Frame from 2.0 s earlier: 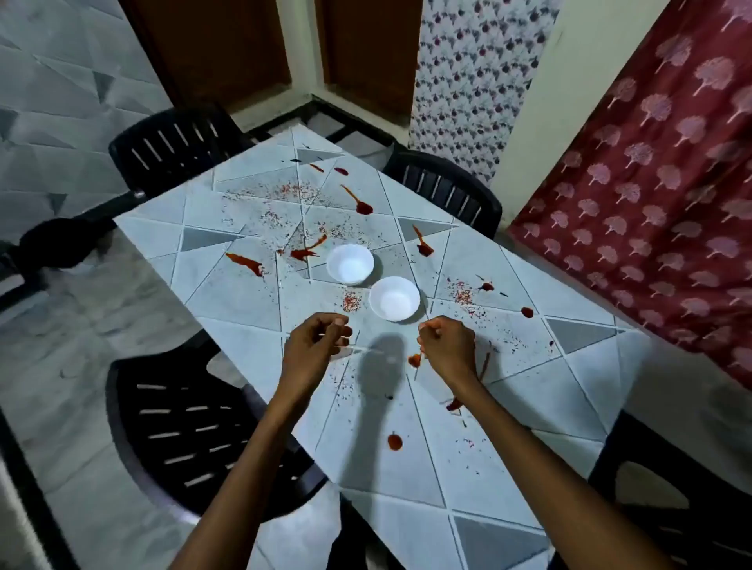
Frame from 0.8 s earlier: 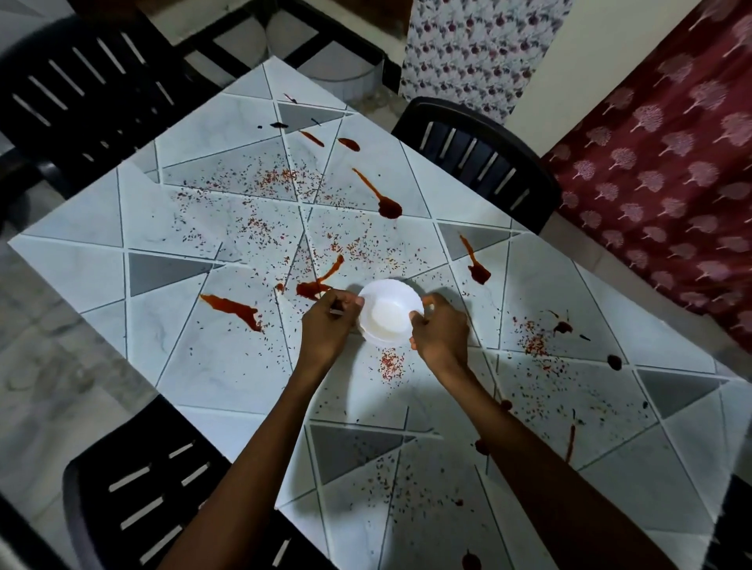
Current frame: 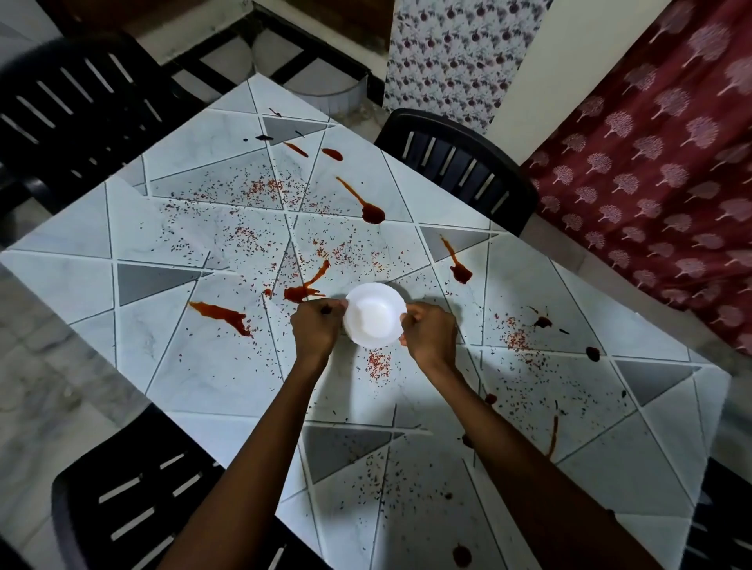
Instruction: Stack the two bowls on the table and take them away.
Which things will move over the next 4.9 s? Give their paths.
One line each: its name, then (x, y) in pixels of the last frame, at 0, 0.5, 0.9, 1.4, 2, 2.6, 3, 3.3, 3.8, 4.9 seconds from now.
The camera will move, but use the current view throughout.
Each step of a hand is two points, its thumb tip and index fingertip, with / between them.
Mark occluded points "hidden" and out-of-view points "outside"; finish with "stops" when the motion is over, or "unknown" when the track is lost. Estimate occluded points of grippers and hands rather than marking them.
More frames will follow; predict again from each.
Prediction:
small white bowl: (375, 315) (372, 325) (333, 500) outside outside outside outside outside outside outside
small white bowl: (375, 319) (372, 333) (333, 542) outside outside outside outside outside outside outside
left hand: (342, 305)/(346, 310) (336, 309)/(333, 311) (279, 506)/(275, 502) outside outside outside outside outside outside outside
right hand: (407, 318)/(402, 315) (409, 334)/(410, 322) (386, 506)/(388, 477) outside outside outside outside outside outside outside

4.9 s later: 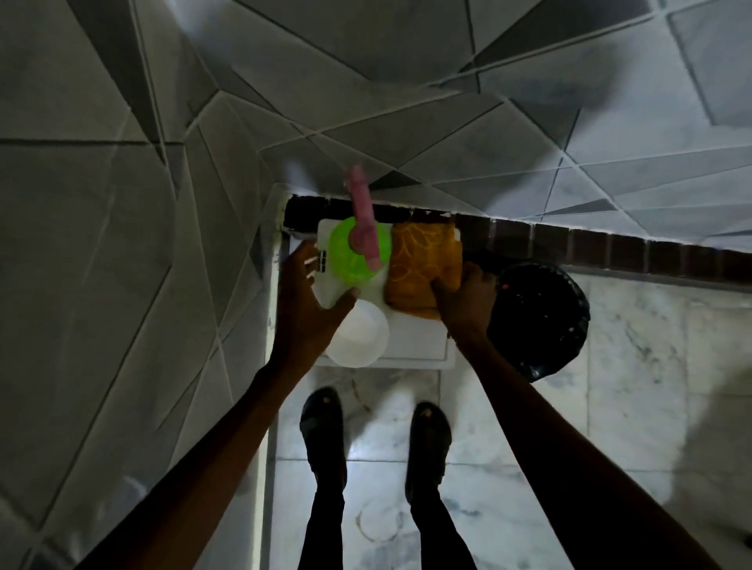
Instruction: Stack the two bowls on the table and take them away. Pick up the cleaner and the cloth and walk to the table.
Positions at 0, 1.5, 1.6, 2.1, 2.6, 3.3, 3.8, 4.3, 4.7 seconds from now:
green spray bottle with pink nozzle: (358, 249) (379, 254) (442, 289) hidden hidden hidden hidden hidden hidden
folded orange cloth: (423, 268) (557, 324) (703, 407) hidden hidden hidden hidden hidden hidden
left hand: (355, 293)/(315, 246) (454, 316)/(386, 234) (576, 428)/(454, 227) unknown
right hand: (433, 280)/(461, 271) (565, 339)/(578, 310) outside/(726, 375) unknown

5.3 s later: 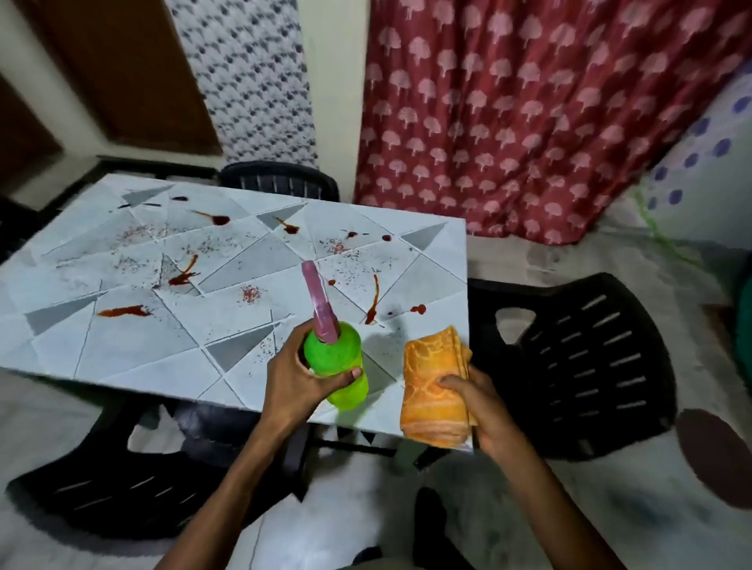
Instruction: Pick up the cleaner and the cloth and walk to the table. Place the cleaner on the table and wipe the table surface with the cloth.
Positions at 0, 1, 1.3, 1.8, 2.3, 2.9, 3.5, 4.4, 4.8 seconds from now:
green spray bottle with pink nozzle: (335, 355) (183, 273) (157, 252) (142, 230) (138, 230) (139, 226) (140, 234) stops
folded orange cloth: (436, 387) (283, 271) (264, 261) (218, 245) (218, 245) (227, 246) (242, 241) (440, 275) (477, 248)
left hand: (362, 373)/(333, 325) (183, 268)/(164, 244) (155, 242)/(139, 220) (134, 224)/(122, 201) (126, 225)/(122, 195) (132, 213)/(111, 189) (166, 236)/(158, 229) (374, 278)/(366, 272) (378, 263)/(356, 251)
right hand: (434, 380)/(438, 363) (277, 267)/(279, 259) (258, 257)/(261, 250) (211, 241)/(215, 233) (214, 241)/(216, 233) (221, 243)/(226, 235) (240, 235)/(243, 228) (440, 270)/(444, 263) (473, 248)/(480, 245)

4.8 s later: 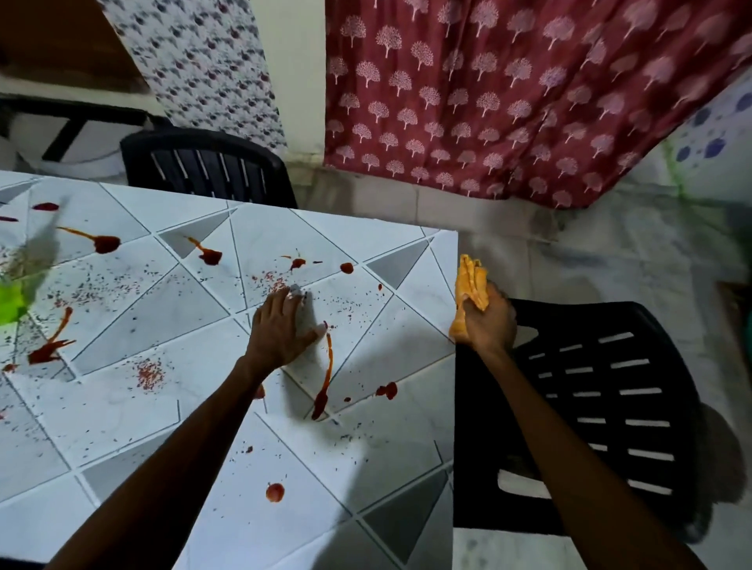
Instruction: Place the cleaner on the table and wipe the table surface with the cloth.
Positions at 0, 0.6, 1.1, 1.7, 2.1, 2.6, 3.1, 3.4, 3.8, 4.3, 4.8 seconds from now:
folded orange cloth: (469, 297) (310, 309) (331, 302) (229, 297) (308, 286) (285, 237) (199, 305) (293, 307) (188, 350) (313, 372) (397, 406)
left hand: (326, 329)/(297, 297) (272, 329)/(251, 303) (248, 328)/(229, 305) (205, 328)/(194, 314) (234, 314)/(219, 294) (217, 320)/(188, 297) (183, 342)/(164, 325) (197, 357)/(177, 334) (184, 385)/(163, 361) (214, 419)/(195, 387) (241, 461)/(215, 423)
right hand: (463, 301)/(474, 291) (316, 331)/(316, 306) (340, 298)/(342, 284) (241, 310)/(231, 292) (315, 286)/(324, 260) (269, 222)/(278, 226) (217, 311)/(205, 294) (298, 306)/(305, 285) (182, 338)/(177, 324) (303, 368)/(321, 338) (396, 406)/(404, 381)

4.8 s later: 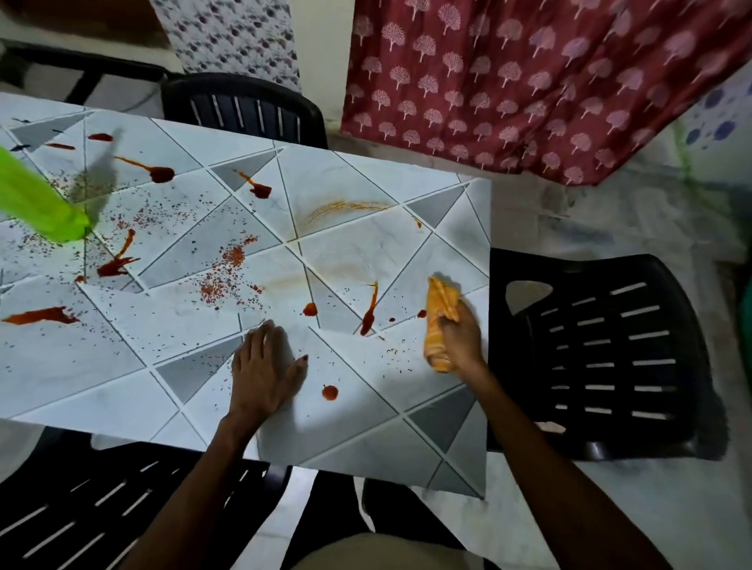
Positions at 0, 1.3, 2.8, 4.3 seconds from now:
folded orange cloth: (441, 322) (420, 375) (482, 310) (252, 354)
left hand: (303, 360)/(276, 331) (271, 372)/(256, 341) (349, 346)/(338, 317) (197, 373)/(189, 345)
right hand: (441, 320)/(446, 302) (411, 368)/(429, 356) (483, 310)/(492, 296) (245, 353)/(269, 333)

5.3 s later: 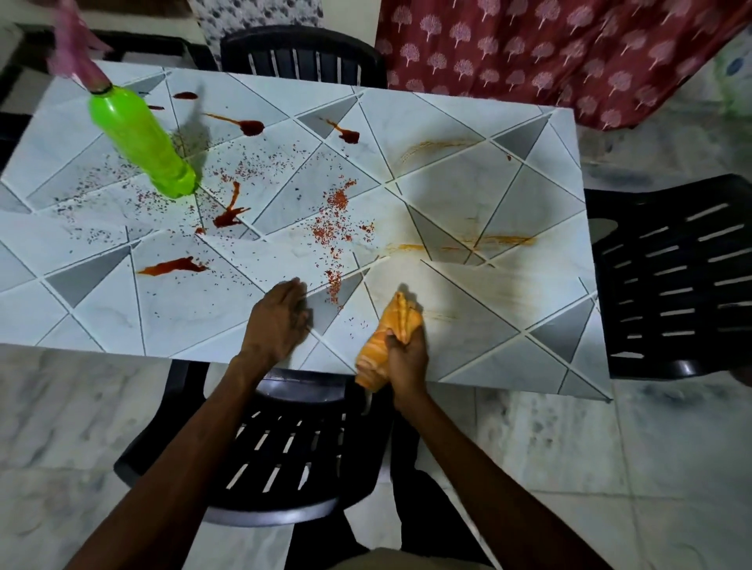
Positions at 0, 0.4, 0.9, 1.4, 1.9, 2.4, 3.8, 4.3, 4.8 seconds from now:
folded orange cloth: (389, 338) (296, 260) (386, 339) (287, 258) (387, 335) (276, 288) (283, 208) (412, 226) (291, 178)
left hand: (306, 315)/(301, 293) (260, 303)/(248, 274) (261, 300)/(249, 264) (260, 296)/(251, 265) (268, 289)/(259, 261) (246, 297)/(244, 276) (265, 251)/(253, 231) (290, 225)/(262, 214) (297, 237)/(258, 217)
right hand: (384, 336)/(404, 316) (291, 258)/(318, 247) (387, 334)/(402, 319) (280, 255)/(304, 245) (391, 328)/(406, 315) (277, 286)/(301, 267) (285, 203)/(291, 192) (410, 218)/(426, 201) (293, 168)/(300, 154)

